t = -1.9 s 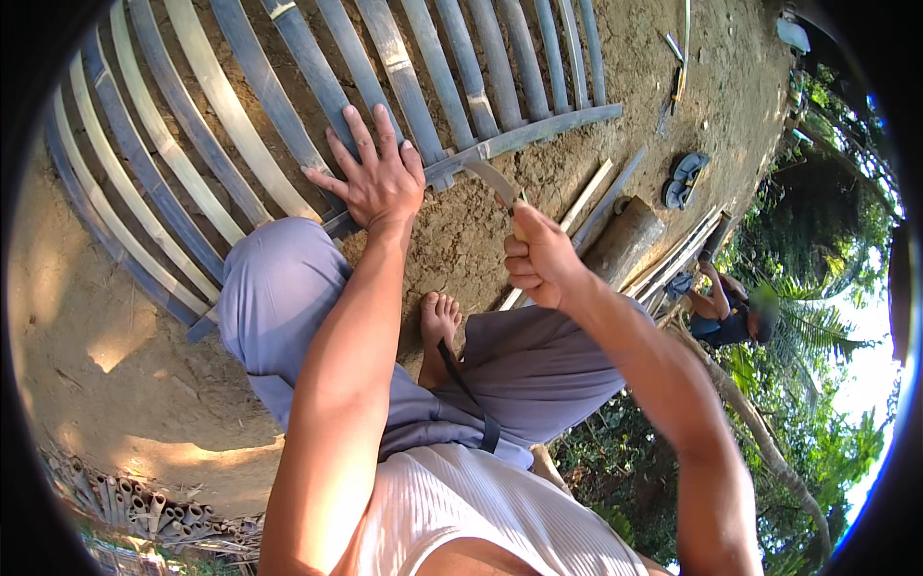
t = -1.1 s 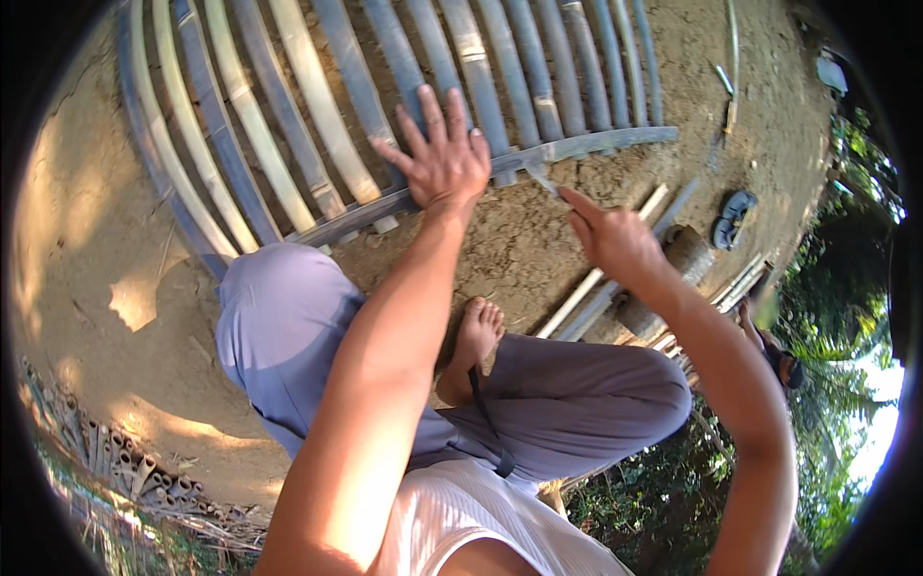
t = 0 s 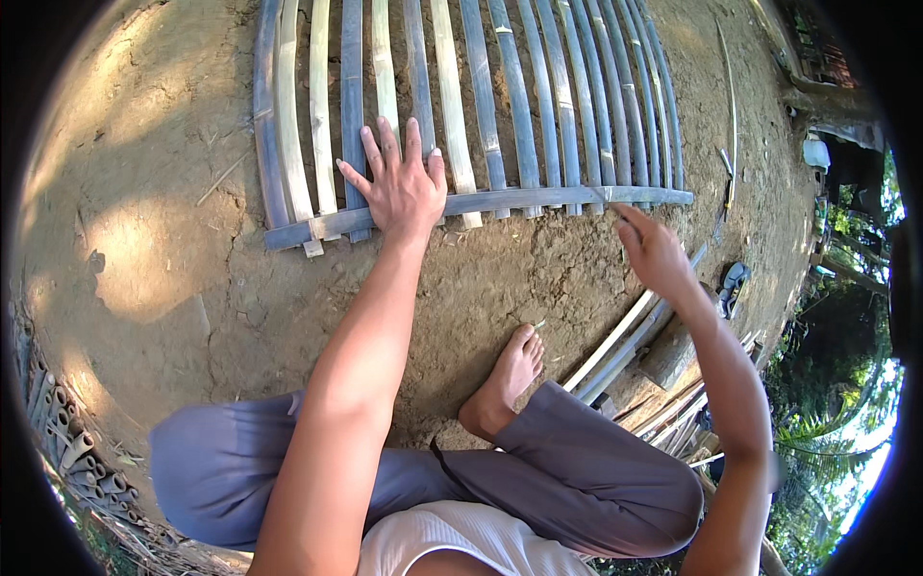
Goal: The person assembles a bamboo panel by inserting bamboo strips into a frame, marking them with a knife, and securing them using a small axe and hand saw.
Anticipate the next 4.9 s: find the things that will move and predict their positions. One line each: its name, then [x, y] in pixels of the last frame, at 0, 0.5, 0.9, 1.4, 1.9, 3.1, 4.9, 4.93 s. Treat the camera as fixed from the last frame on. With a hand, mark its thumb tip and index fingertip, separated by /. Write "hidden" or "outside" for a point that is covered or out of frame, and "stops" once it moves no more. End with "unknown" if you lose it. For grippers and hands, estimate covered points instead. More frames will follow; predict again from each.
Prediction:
curved knife with wooden handle: [617, 212] [527, 238] [531, 234] [533, 236] [532, 237] [537, 228] [537, 214] [536, 214]
left hand: [435, 152]/[410, 120] [433, 162]/[412, 126] [439, 165]/[417, 129] [438, 167]/[416, 131] [436, 166]/[415, 130] [439, 165]/[418, 131] [314, 154]/[289, 122] [319, 156]/[292, 123]
right hand: [620, 223]/[616, 206] [538, 258]/[532, 231] [546, 253]/[539, 231] [548, 255]/[540, 229] [546, 258]/[537, 229] [562, 240]/[549, 222] [547, 222]/[545, 212] [547, 223]/[544, 213]

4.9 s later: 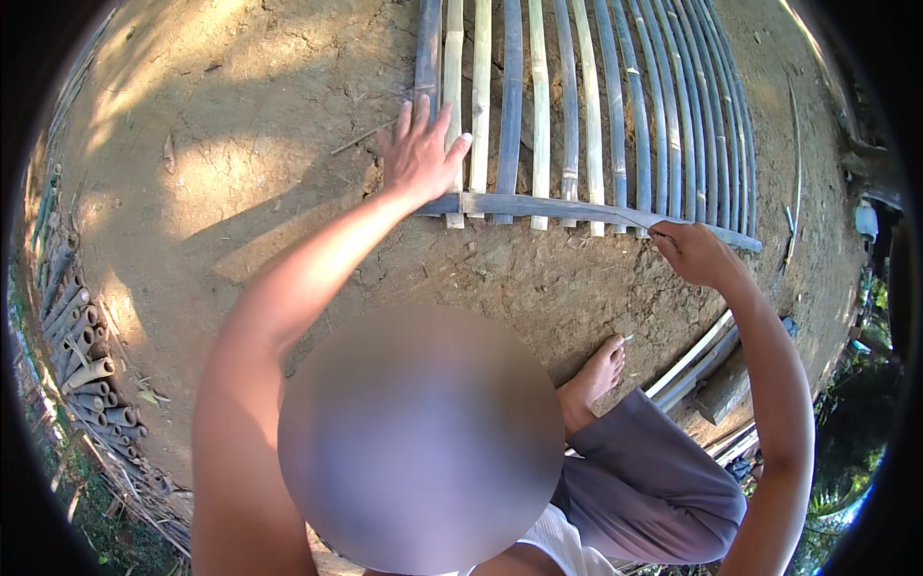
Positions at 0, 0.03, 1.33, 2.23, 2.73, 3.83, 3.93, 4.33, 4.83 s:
curved knife with wooden handle: [650, 232] [650, 232] [530, 240] [538, 215] [551, 225] [552, 214] [555, 220] [555, 221] [627, 277]
left hand: [467, 137]/[442, 103] [470, 140]/[444, 105] [475, 150]/[459, 119] [472, 163]/[464, 126] [480, 167]/[470, 132] [484, 160]/[473, 129] [481, 161]/[472, 129] [479, 158]/[468, 126] [458, 148]/[449, 119]
right hand: [660, 239]/[655, 232] [660, 240]/[655, 233] [534, 254]/[536, 236] [541, 213]/[541, 211] [545, 222]/[540, 247] [559, 207]/[562, 200] [551, 217]/[550, 218] [571, 215]/[557, 201] [639, 289]/[633, 278]

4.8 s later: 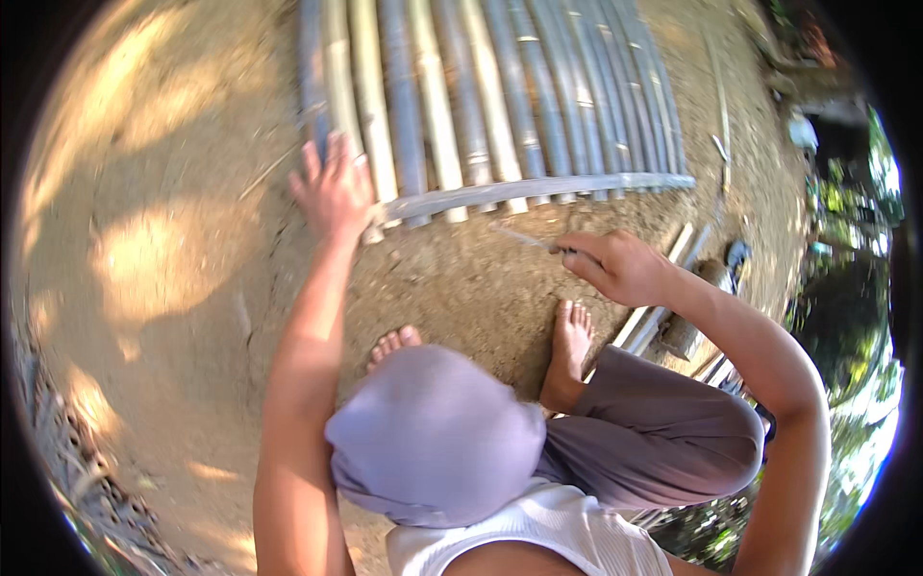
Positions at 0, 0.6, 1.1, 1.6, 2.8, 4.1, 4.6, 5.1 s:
curved knife with wooden handle: [554, 248] [643, 326] [682, 280] stops
left hand: [357, 163]/[342, 136] [357, 107]/[339, 71] [617, 174]/[613, 146] [613, 184]/[617, 160] [643, 180]/[644, 164] [610, 146]/[602, 132] [298, 224]/[294, 228] [276, 234]/[281, 237]
right hand: [567, 258]/[560, 247] [637, 335]/[652, 324] [720, 239]/[722, 233] [701, 203]/[704, 207] [722, 211]/[722, 210] [695, 181]/[693, 177] [686, 171]/[685, 170] [674, 176]/[672, 174]

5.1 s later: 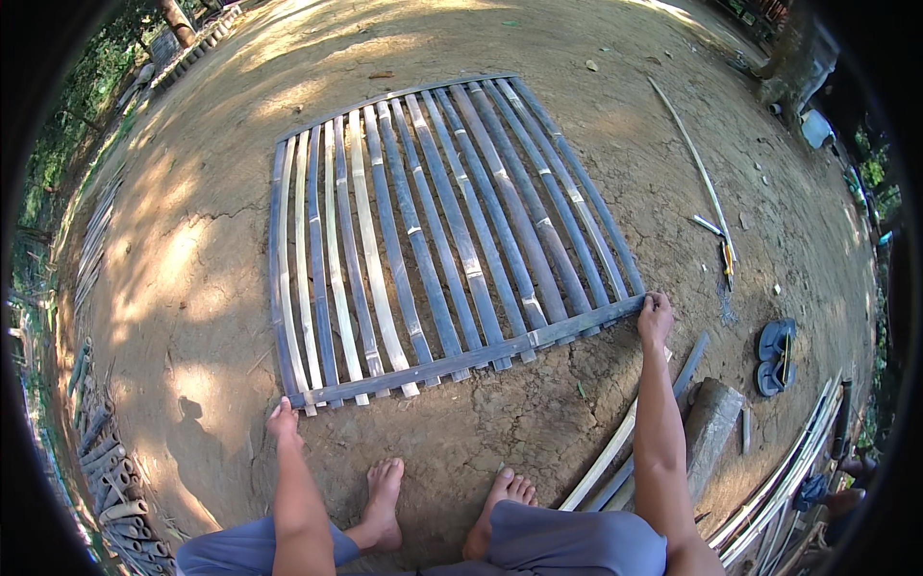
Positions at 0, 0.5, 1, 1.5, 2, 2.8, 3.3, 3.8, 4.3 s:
small axe: [618, 545] [618, 545] [618, 545] [618, 545] [618, 545] [595, 560] [681, 415] [634, 321] [643, 317]
small metal nail: hidden hidden [622, 312] [619, 314] [612, 303] [603, 305] [605, 307] [613, 313] [615, 311]
left hand: [283, 396]/[289, 399] [312, 367]/[297, 362] [609, 313]/[611, 299] [614, 313]/[614, 305] [604, 300]/[602, 294] [609, 306]/[607, 301] stops
right hand: [649, 297]/[649, 295] [638, 308]/[641, 303] [624, 309]/[628, 310] [623, 312]/[623, 312] [621, 347]/[634, 328] [580, 566]/[592, 569] [658, 436]/[682, 418] [617, 345]/[639, 324] [628, 344]/[649, 323]

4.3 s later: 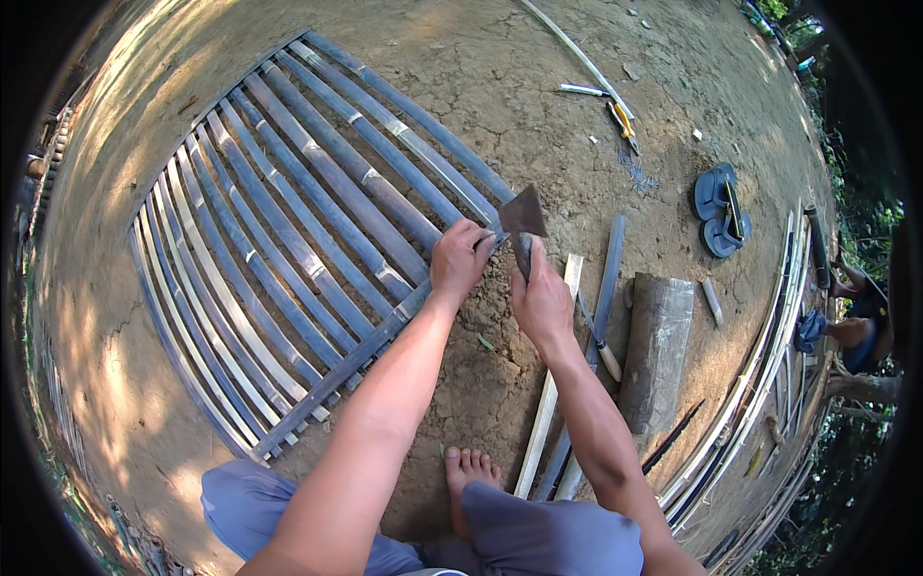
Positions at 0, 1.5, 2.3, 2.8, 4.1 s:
small axe: [524, 238] [533, 249] [509, 264] [510, 323] [510, 323]
left hand: [488, 239]/[486, 235] [458, 227]/[460, 228] [450, 227]/[452, 227] [454, 234]/[457, 234] [364, 336]/[363, 328]
right hand: [518, 275]/[537, 240] [511, 267]/[538, 236] [495, 287]/[515, 261] [631, 204]/[633, 206] [644, 170]/[639, 170]

